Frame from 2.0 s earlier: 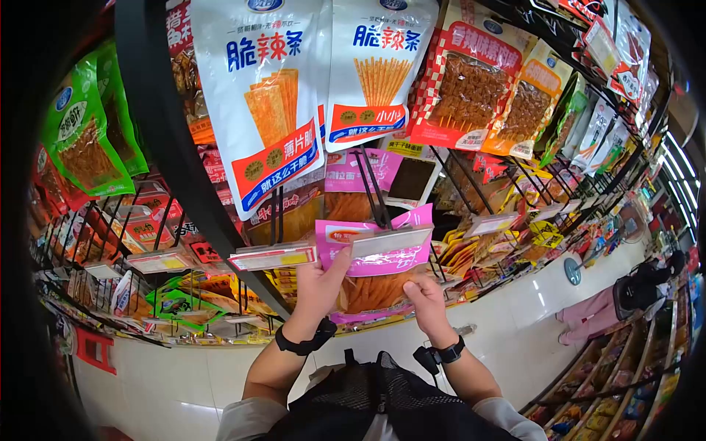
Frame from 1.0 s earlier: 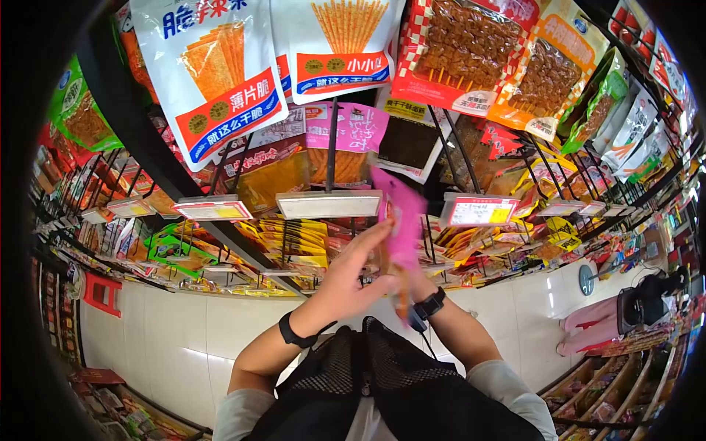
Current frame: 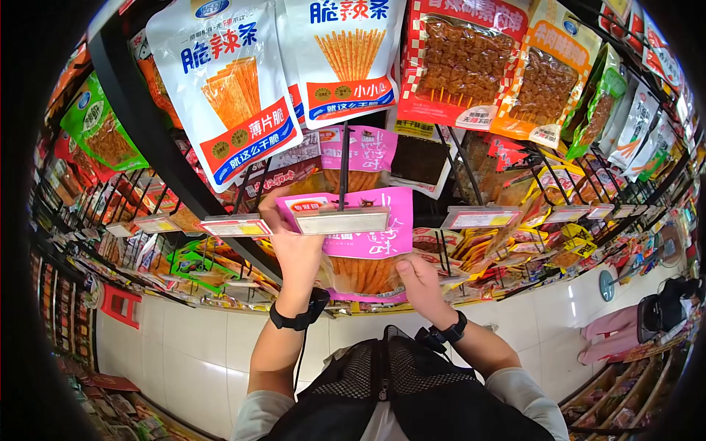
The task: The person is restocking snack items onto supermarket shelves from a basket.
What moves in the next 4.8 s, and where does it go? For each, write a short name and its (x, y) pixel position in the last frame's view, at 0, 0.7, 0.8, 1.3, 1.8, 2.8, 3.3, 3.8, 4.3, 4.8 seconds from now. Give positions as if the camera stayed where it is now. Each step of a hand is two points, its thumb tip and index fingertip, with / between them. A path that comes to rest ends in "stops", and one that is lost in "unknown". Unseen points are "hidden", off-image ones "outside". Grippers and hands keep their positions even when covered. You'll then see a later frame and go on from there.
pink spicy noodle snack packet: (360, 245) (373, 250) (372, 256) (368, 271) (362, 245) (357, 193) (351, 188) (357, 187) (350, 184) (350, 184)
left hand: (332, 210)/(289, 189) (343, 224)/(320, 196) (333, 227)/(321, 207) (307, 236)/(314, 226) (338, 214)/(308, 190) (333, 212)/(326, 191) (323, 219)/(322, 202) (332, 229)/(326, 213) (369, 264)/(365, 253) (454, 224)/(443, 207)
right hand: (400, 262)/(397, 268) (411, 266)/(408, 273) (413, 269)/(410, 276) (415, 272)/(411, 280) (401, 262)/(397, 269) (391, 208)/(382, 209) (389, 211)/(385, 214) (398, 233)/(398, 232) (467, 285)/(464, 275) (520, 278)/(516, 270)

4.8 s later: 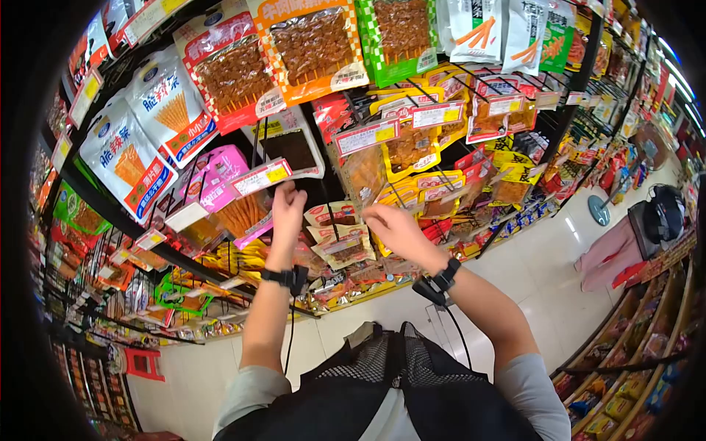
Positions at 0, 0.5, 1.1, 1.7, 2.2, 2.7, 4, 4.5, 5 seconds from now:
white and yellow dark gluten snack packet: (289, 149) (285, 148) (289, 152) (283, 152) (285, 171) (282, 164) (292, 222) (304, 266) (282, 315)
bunch of white and yellow dark gluten snack packets: hidden hidden hidden hidden (281, 136) (275, 142) (288, 166) stops
left hand: (302, 193)/(294, 183) (275, 163)/(253, 154) (272, 160)/(272, 155) (265, 153)/(264, 148) (268, 182)/(263, 174) (275, 184)/(247, 177) (272, 240)/(270, 237) (290, 286)/(286, 277) (280, 339)/(280, 330)
right hand: (370, 221)/(367, 214) (305, 166)/(318, 142) (303, 138)/(317, 125) (298, 128)/(306, 125) (302, 160)/(310, 150) (306, 180)/(320, 147) (324, 219)/(321, 211) (335, 262)/(331, 256) (310, 314)/(302, 305)

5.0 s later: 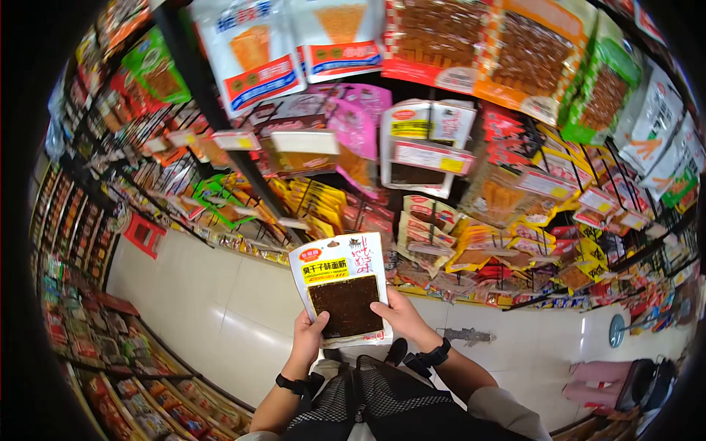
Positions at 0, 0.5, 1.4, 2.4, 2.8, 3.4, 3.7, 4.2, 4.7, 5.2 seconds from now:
white and yellow dark gluten snack packet: (343, 291) (219, 311) (135, 280) (107, 252) (99, 243) (94, 237) (95, 228) (101, 208) (114, 207) (117, 213)
left hand: (326, 313)/(330, 303) (208, 332)/(213, 322) (132, 290)/(135, 287) (104, 258)/(105, 257) (97, 247)/(99, 246) (92, 241)/(94, 240) (91, 230)/(93, 230) (98, 210)/(99, 208) (113, 208)/(115, 208) (117, 211)/(119, 211)
right hand: (373, 305)/(367, 290) (231, 315)/(227, 305) (137, 269)/(136, 269) (107, 244)/(107, 245) (100, 235)/(100, 237) (94, 230)/(95, 232) (94, 223)/(96, 224) (101, 207)/(103, 206) (111, 207)/(113, 206) (116, 211)/(118, 212)

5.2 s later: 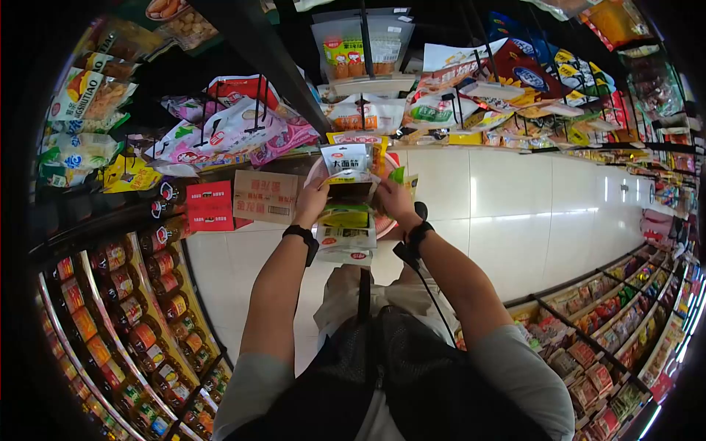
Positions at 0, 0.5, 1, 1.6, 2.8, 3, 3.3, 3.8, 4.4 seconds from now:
white and yellow dark gluten snack packet: (350, 190) (351, 167) (351, 167) hidden hidden hidden hidden hidden hidden
green vegetarian skewer packet: (346, 212) (345, 209) (350, 212) (349, 175) stops
yellow and green winter melon candy bag: (345, 222) (345, 222) (345, 222) (345, 212) (396, 252) (370, 254) (277, 259) hidden hidden
left hand: (327, 185)/(327, 181) (320, 211)/(318, 204) (325, 221)/(323, 211) (326, 221)/(327, 210) (393, 275)/(383, 250) (366, 282)/(357, 251) (276, 292)/(262, 254) unknown
right hand: (379, 187)/(380, 183) (372, 221)/(370, 210) (361, 221)/(362, 216) (372, 215)/(371, 219) (415, 264)/(403, 251) (394, 275)/(383, 248) (311, 289)/(303, 250) unknown

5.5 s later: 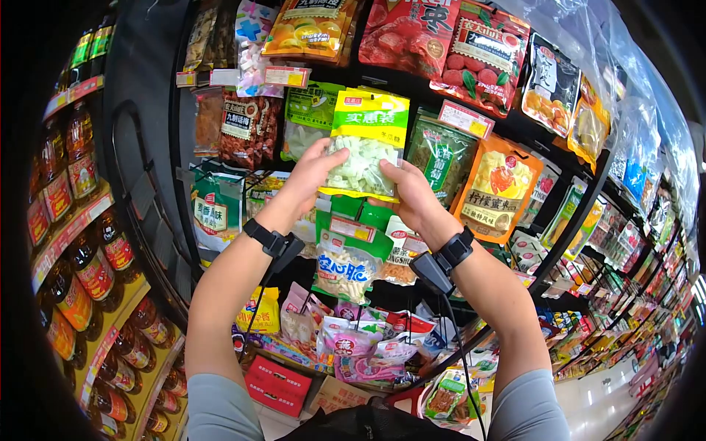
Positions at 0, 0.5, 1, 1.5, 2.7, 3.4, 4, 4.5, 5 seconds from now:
dark green raisin bag: (439, 161) (439, 161) (439, 161) (436, 167) (472, 389) (450, 411) (460, 397) (457, 392) (460, 401)
left hand: (349, 149)/(350, 142) (356, 151)/(348, 151) (396, 171)/(390, 155) (424, 178)/(421, 171) (459, 396)/(459, 394) (431, 411)/(426, 409) (425, 406)/(423, 405) (446, 379)/(445, 378) (444, 394)/(443, 393)
right hand: (383, 162)/(374, 159) (381, 160)/(377, 163) (448, 185)/(462, 178) (450, 185)/(450, 186) (479, 400)/(482, 396) (465, 415)/(462, 412) (481, 413)/(477, 412) (473, 381)/(470, 380) (476, 394)/(474, 392)

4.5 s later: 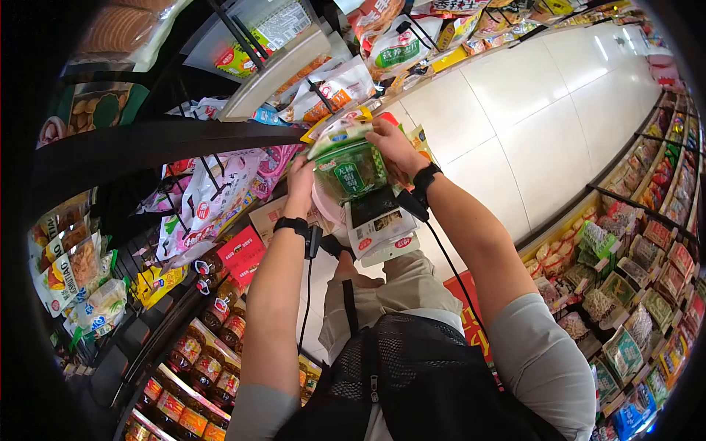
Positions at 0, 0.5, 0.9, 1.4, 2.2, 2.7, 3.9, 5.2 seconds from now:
white and yellow dark gluten snack packet: (340, 141) (352, 174) (369, 209) (358, 175) (358, 175) (377, 238) (370, 303) hidden
green vegetarian skewer packet: (343, 151) (363, 182) hidden hidden hidden hidden hidden hidden
dark green raisin bag: (350, 174) (366, 190) hidden hidden (364, 213) hidden hidden hidden
white Weilong gluten stick packet: hidden (340, 154) (340, 154) (346, 177) (354, 178) (354, 218) (343, 157) hidden
silver chicken feet snack packet: hidden hidden hidden (349, 148) (338, 154) (357, 197) (430, 239) (590, 229)
left hand: (315, 163)/(317, 156) (328, 198)/(327, 192) (332, 237)/(341, 226) (339, 180)/(334, 161) (335, 186)/(338, 182) (332, 214)/(334, 202) (339, 220)/(341, 215) (575, 233)/(574, 220)
right hand: (367, 135)/(366, 126) (388, 163)/(384, 154) (404, 185)/(394, 186) (368, 184)/(357, 171) (361, 156)/(360, 144) (378, 200)/(378, 193) (452, 249)/(452, 243) (602, 240)/(600, 226)

